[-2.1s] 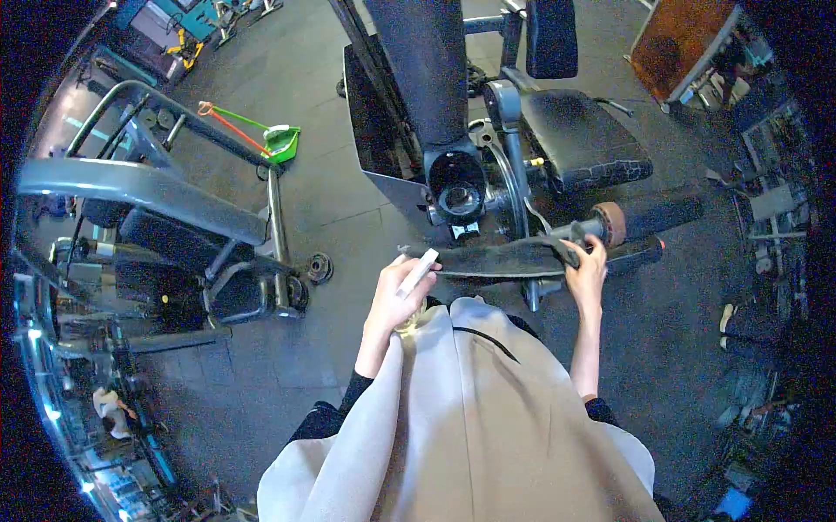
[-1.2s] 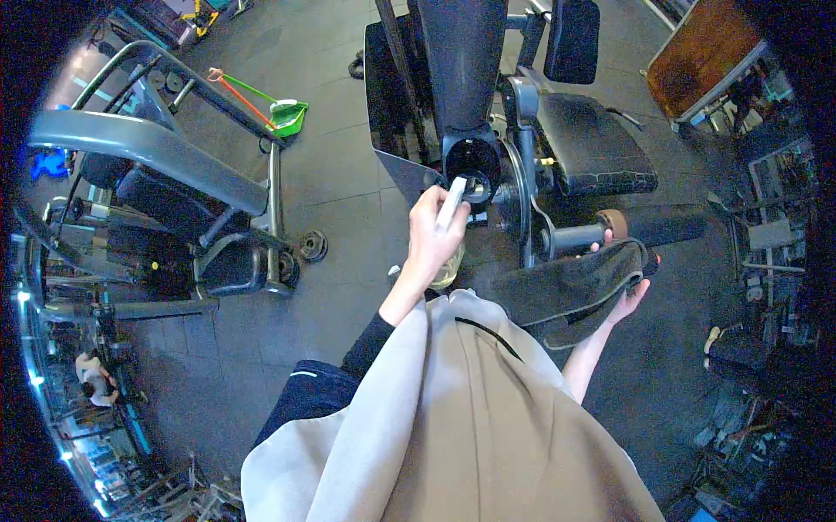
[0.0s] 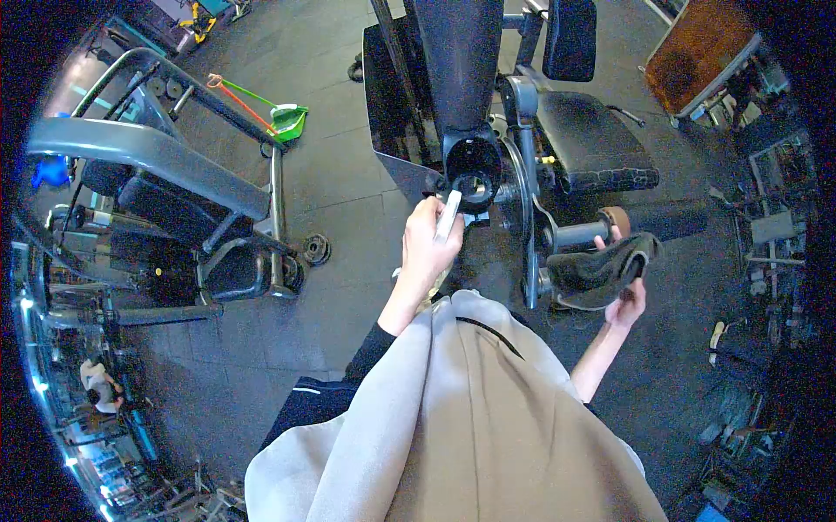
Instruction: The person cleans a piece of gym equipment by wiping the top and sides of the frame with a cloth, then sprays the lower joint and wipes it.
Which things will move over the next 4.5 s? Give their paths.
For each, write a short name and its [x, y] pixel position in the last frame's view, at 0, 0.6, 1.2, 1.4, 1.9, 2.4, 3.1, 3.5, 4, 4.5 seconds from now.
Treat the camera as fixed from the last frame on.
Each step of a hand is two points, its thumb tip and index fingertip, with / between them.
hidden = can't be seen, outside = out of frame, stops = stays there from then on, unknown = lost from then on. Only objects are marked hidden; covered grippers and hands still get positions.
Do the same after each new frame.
dark gray cloth: [604, 271] [456, 151] [464, 145] [465, 146] [458, 145] [503, 161] [459, 149] [476, 148] [474, 147] [449, 149]
spray bottle with white nozzle: [440, 243] [407, 274] [413, 272] [430, 264] [375, 272] [347, 259] [359, 273] [417, 262] [424, 259] [401, 252]
left hand: [456, 216]/[442, 219] [420, 244]/[407, 251] [425, 245]/[416, 248] [442, 242]/[431, 243] [381, 242]/[375, 249] [352, 235]/[348, 237] [377, 256]/[369, 253] [448, 268]/[421, 242] [453, 251]/[422, 238] [427, 241]/[406, 235]
right hand: [641, 275]/[630, 235] [470, 163]/[459, 134] [479, 164]/[467, 137] [485, 161]/[469, 134] [469, 166]/[459, 142] [501, 160]/[517, 154] [476, 167]/[463, 141] [492, 168]/[483, 141] [493, 159]/[478, 134] [467, 169]/[454, 135]

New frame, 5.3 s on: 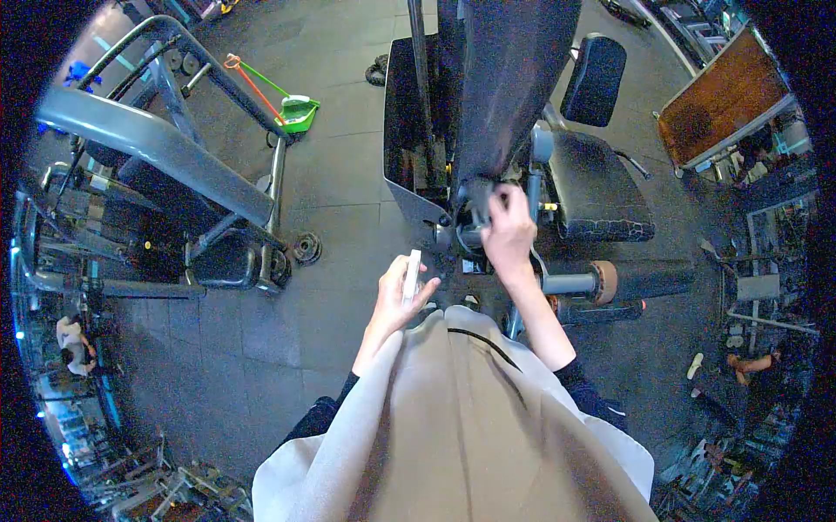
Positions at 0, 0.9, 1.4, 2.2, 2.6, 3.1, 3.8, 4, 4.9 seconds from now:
dark gray cloth: [481, 202] [523, 216] [518, 229] [518, 217] [512, 233] [516, 208] [513, 194] [513, 191] [445, 220]
spray bottle with white nozzle: [413, 287] [422, 300] [413, 299] [417, 306] [420, 301] [426, 306] [424, 294] [424, 298] [413, 303]
left hand: [436, 281]/[422, 270] [444, 298]/[431, 284] [434, 295]/[421, 283] [438, 304]/[426, 289] [441, 300]/[429, 284] [447, 307]/[436, 291] [443, 294]/[433, 278] [445, 298]/[434, 281] [436, 302]/[423, 287]
right hand: [487, 219]/[487, 195] [516, 222]/[521, 212] [509, 236]/[515, 232] [513, 229]/[511, 217] [499, 236]/[506, 225] [507, 218]/[510, 205] [505, 200]/[513, 187] [505, 203]/[514, 192] [462, 243]/[450, 213]

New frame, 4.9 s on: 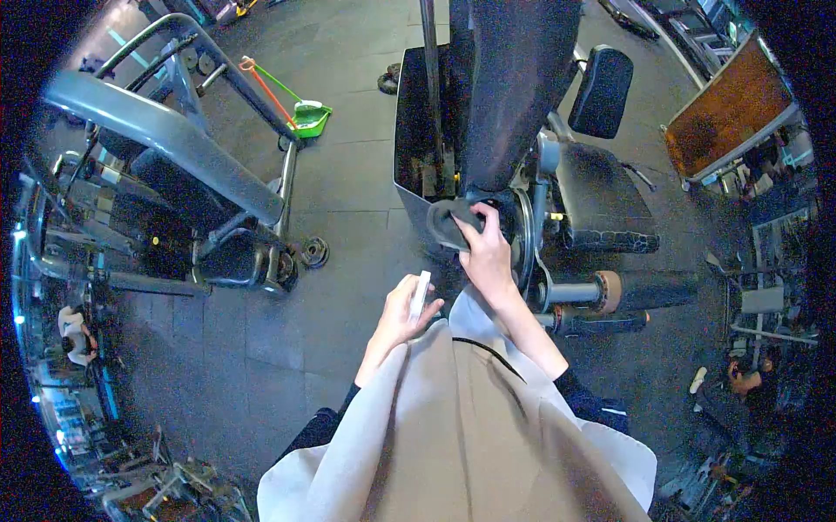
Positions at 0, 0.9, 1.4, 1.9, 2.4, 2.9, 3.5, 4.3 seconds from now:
dark gray cloth: [452, 223] [619, 284] [554, 175] [474, 224] [515, 221] [506, 239] [508, 243] [465, 240]
spray bottle with white nozzle: [418, 304] [457, 290] [439, 298] [427, 305] [417, 312] [415, 304] [429, 307] [423, 310]
left hand: [441, 304]/[429, 288] [481, 275]/[471, 272] [461, 282]/[450, 279] [446, 289]/[435, 286] [435, 296]/[424, 293] [433, 287]/[421, 286] [448, 293]/[437, 290] [441, 297]/[430, 296]
right hand: [469, 246]/[457, 216] [640, 291]/[642, 281] [548, 211]/[562, 189] [497, 240]/[502, 227] [469, 255]/[485, 251] [469, 231]/[488, 202] [489, 277]/[481, 259] [480, 257]/[468, 231]

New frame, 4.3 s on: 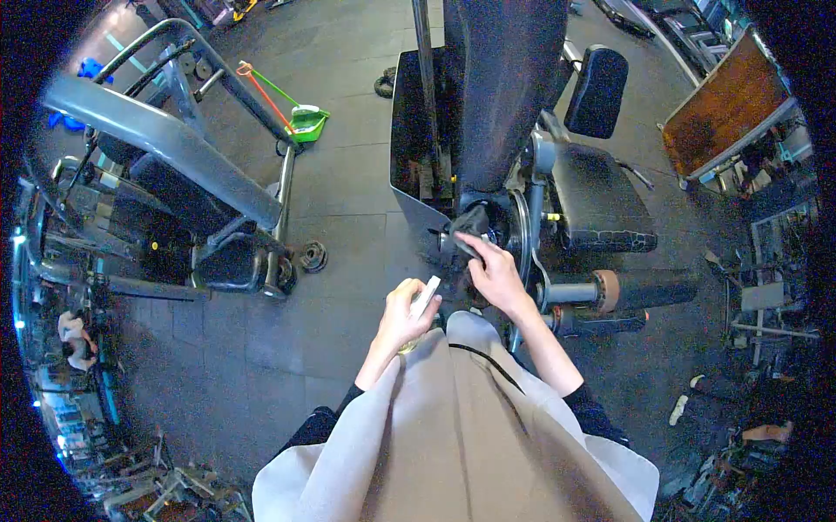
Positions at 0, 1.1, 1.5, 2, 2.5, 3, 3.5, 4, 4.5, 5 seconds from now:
dark gray cloth: [460, 240] [474, 235] [474, 222] [472, 239] [476, 222] [473, 232] [476, 225] [481, 241] [478, 226] [488, 235]
left hand: [437, 298]/[426, 296] [448, 295]/[438, 291] [437, 295]/[427, 292] [431, 295]/[421, 293] [436, 301]/[425, 293] [443, 301]/[433, 292] [431, 299]/[421, 292] [448, 294]/[439, 286] [429, 301]/[420, 292] [432, 299]/[423, 291]
right hand: [475, 258]/[463, 231] [484, 266]/[471, 245] [463, 239]/[471, 209] [480, 259]/[467, 248] [461, 244]/[464, 215] [483, 251]/[475, 236] [461, 245]/[467, 217] [495, 260]/[484, 242] [467, 254]/[464, 226] [500, 246]/[496, 222]

